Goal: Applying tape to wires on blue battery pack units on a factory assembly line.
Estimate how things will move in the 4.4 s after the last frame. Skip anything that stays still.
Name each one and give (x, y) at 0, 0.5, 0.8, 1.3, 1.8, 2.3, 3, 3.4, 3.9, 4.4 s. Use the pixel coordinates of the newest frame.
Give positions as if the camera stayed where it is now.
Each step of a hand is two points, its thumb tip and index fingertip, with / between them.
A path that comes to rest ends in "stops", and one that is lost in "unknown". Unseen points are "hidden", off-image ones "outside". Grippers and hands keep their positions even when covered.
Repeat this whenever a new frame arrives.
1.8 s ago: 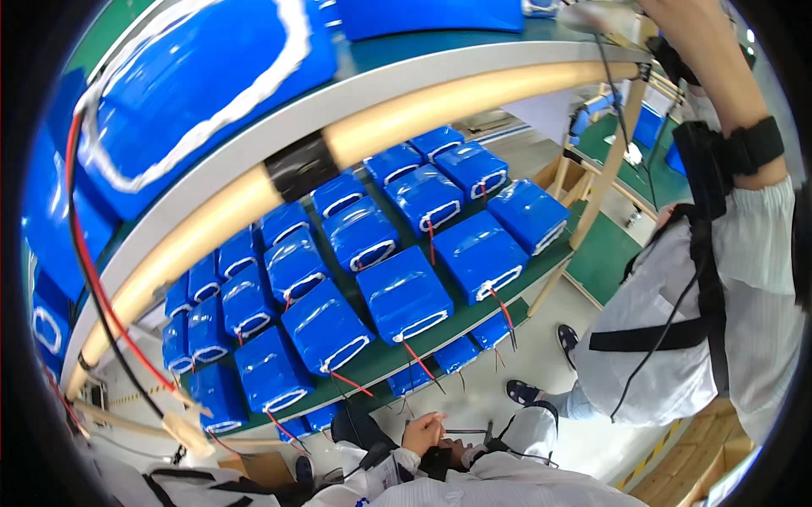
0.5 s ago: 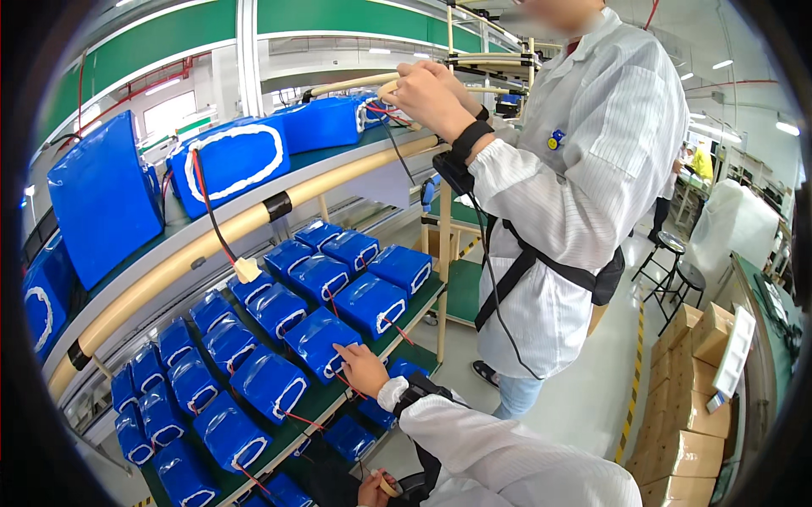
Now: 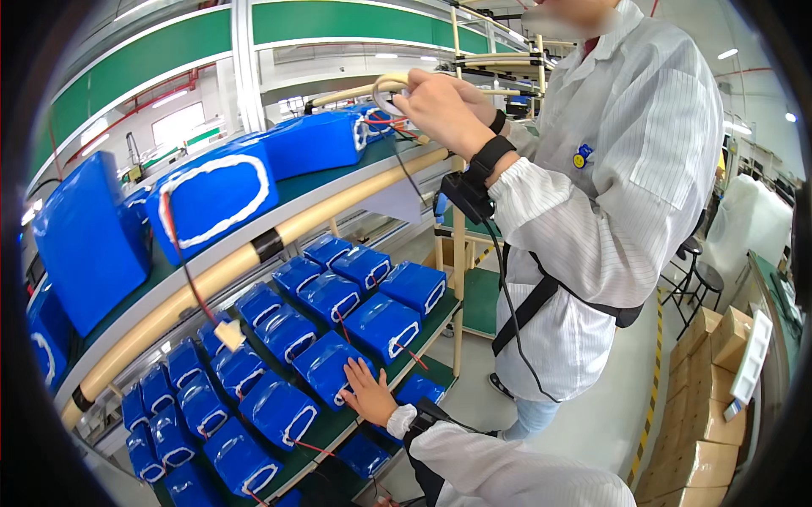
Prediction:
roll of beige masking tape: hidden hidden hidden (370, 489) (388, 496) (406, 502) (392, 188) (289, 165) (302, 157) (321, 314)
left hand: (384, 499)/(391, 502) (394, 501)/(402, 501) (387, 500)/(392, 501) (376, 491)/(377, 487) (385, 497)/(382, 490) (332, 493)/(320, 478) (162, 262)/(132, 184) (192, 252)/(145, 188) (183, 238)/(147, 211) (173, 358)/(160, 349)

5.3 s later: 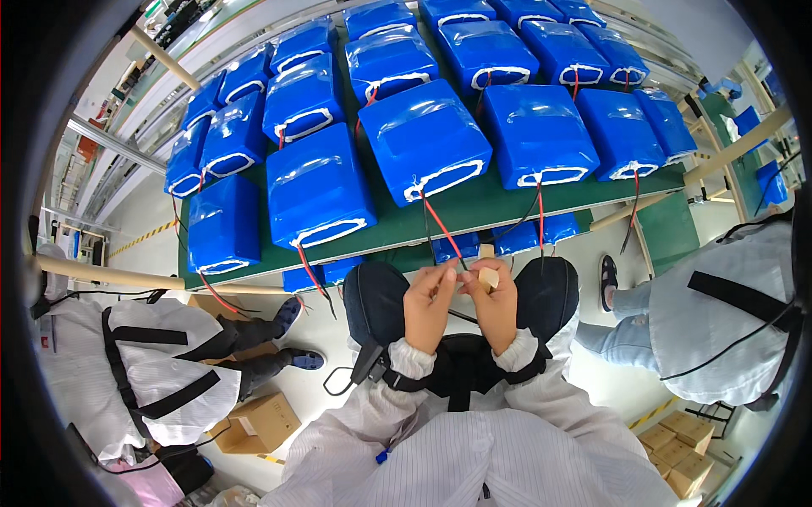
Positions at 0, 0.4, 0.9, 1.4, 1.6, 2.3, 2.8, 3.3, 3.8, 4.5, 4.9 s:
roll of beige masking tape: (487, 264) (482, 266) (488, 307) (478, 311) (478, 311) (496, 300) (487, 246) (485, 268) (489, 276) (494, 284) (493, 285)
red battery lead wire: (443, 229) (438, 228) (440, 228) (448, 230) (448, 230) (436, 226) (431, 215) (451, 226) (452, 228) (432, 210) (433, 213)
left hand: (451, 275)/(453, 266) (449, 257)/(459, 262) (437, 264)/(451, 265) (438, 285)/(456, 292) (439, 287)/(454, 296) (453, 263)/(461, 250) (470, 239)/(471, 230) (377, 202)/(359, 169) (347, 155)/(332, 137) (459, 254)/(475, 245) (464, 254)/(471, 249)
right hand: (466, 276)/(473, 266) (463, 287)/(469, 283) (463, 326)/(472, 319) (452, 327)/(469, 312) (451, 326)/(468, 311) (489, 295)/(487, 277) (495, 247)/(493, 239) (499, 263)/(497, 258) (500, 268)/(498, 265) (510, 269)/(507, 270) (508, 266)/(505, 268)

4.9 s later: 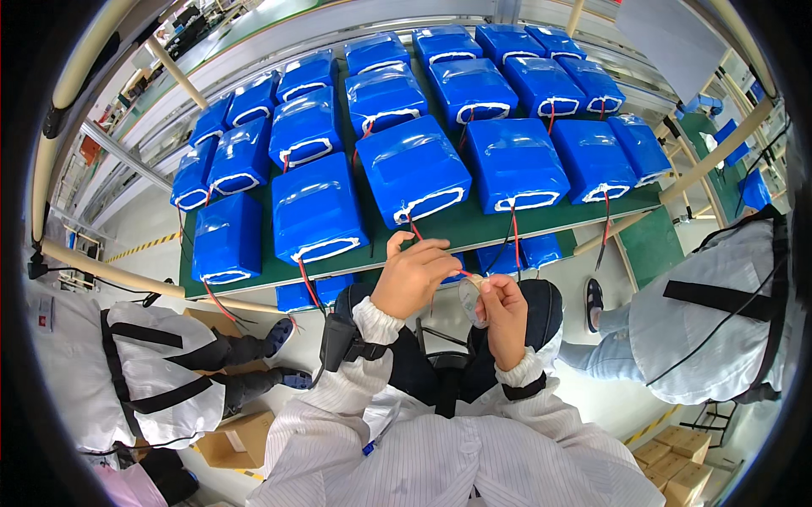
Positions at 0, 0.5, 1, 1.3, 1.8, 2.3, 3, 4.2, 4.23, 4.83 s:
roll of beige masking tape: (473, 299) (469, 279) (469, 278) (468, 278) (465, 272) (462, 286) (463, 276) (462, 283) (462, 283) (456, 284)
left hand: (447, 271)/(453, 266) (458, 255)/(462, 250) (458, 260)/(461, 254) (457, 262)/(462, 256) (456, 266)/(460, 263) (453, 272)/(454, 269) (454, 273)/(452, 272) (450, 272)/(445, 259) stops
right hand: (487, 282)/(484, 284) (482, 258)/(478, 263) (479, 258)/(477, 264) (478, 258)/(476, 264) (471, 267)/(471, 256) (463, 275)/(466, 263) (462, 275)/(466, 265) (466, 275)/(464, 262) (467, 276)/(464, 262) (464, 277)/(463, 256)

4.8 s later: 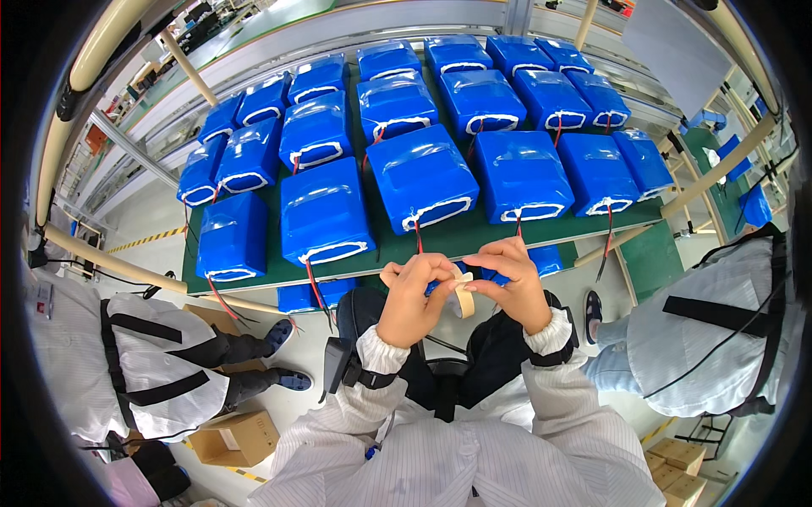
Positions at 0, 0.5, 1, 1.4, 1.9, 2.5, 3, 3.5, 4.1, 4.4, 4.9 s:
roll of beige masking tape: (461, 292) (442, 291) (463, 281) (474, 281) (476, 281) (471, 284) (477, 283) (485, 285) (493, 290) (503, 291) (505, 281)
red battery lead wire: (420, 245) (420, 255) (427, 263) (431, 265) (432, 265) (427, 263) (430, 264) (432, 263) (438, 259) (445, 258) (434, 248)
left hand: (453, 284)/(447, 269) (424, 307)/(427, 295) (425, 315)/(433, 310) (432, 314)/(444, 309) (438, 311)/(449, 310) (438, 308)/(443, 311) (442, 306)/(448, 307) (439, 303)/(449, 310) (458, 299)/(459, 300) (469, 295)/(471, 293) (445, 285)/(459, 275)
right hand: (469, 284)/(469, 264) (456, 277)/(435, 283) (451, 298)/(445, 285) (459, 298)/(454, 284) (462, 297)/(458, 283) (461, 300)/(455, 287) (466, 300)/(461, 285) (492, 292)/(482, 281) (492, 304)/(483, 293) (491, 312)/(489, 298) (509, 305)/(501, 286)

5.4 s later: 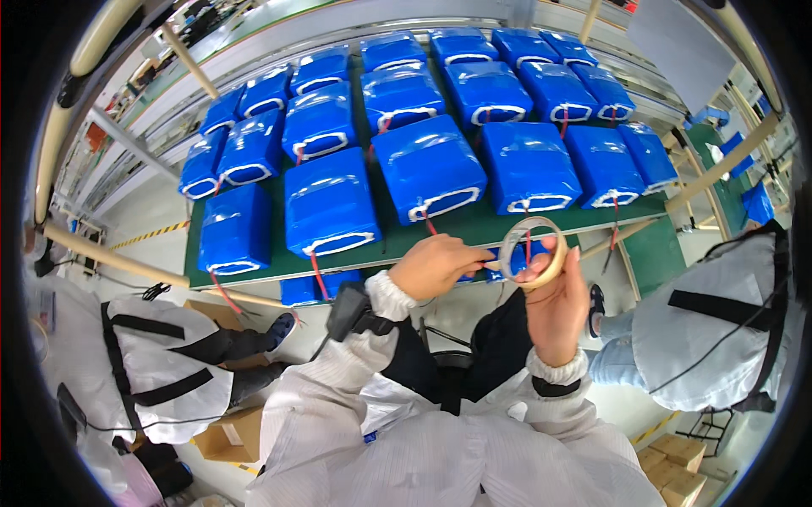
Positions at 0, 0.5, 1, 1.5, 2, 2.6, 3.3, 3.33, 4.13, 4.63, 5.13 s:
roll of beige masking tape: (533, 252) (491, 268) (484, 285) (487, 283) (482, 280) (480, 268) (471, 273) (472, 273) (482, 248) (482, 243) (492, 256)
left hand: (474, 268)/(483, 261) (480, 240)/(485, 232) (471, 256)/(476, 247) (471, 265)/(478, 255) (470, 268)/(477, 261) (472, 270)/(472, 264) (464, 290)/(464, 286) (464, 292)/(464, 288) (461, 289)/(456, 281) (465, 285)/(452, 253) (467, 271)/(463, 250)
right hand: (579, 256)/(547, 239) (484, 300)/(479, 285) (494, 282)/(497, 266) (490, 270)/(483, 271) (488, 269)/(482, 270) (479, 278)/(478, 271) (477, 265)/(471, 249) (474, 264)/(469, 248) (476, 260)/(475, 249) (479, 272)/(483, 266) (497, 296)/(522, 256)

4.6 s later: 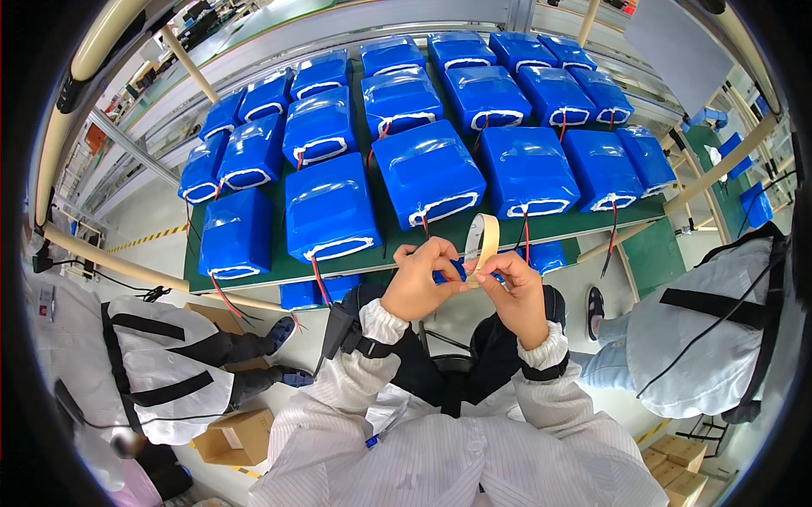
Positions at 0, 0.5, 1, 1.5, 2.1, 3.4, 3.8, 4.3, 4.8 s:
roll of beige masking tape: (481, 247) (491, 260) (485, 290) (479, 293) (471, 290) (484, 293) (479, 299) (469, 286) (470, 278)
left hand: (464, 289)/(451, 258) (466, 275)/(462, 255) (464, 272)/(466, 264) (460, 273)/(465, 266) (468, 294)/(469, 292) (457, 269)/(460, 261) (461, 275)/(466, 268) (464, 283)/(466, 280) (463, 289)/(462, 285)
right hand: (478, 277)/(481, 270) (495, 300)/(520, 260) (497, 303)/(502, 272) (484, 312)/(494, 281) (483, 266)/(472, 281) (487, 330)/(489, 316) (482, 322)/(489, 299) (470, 287)/(470, 275) (464, 298)/(475, 272)

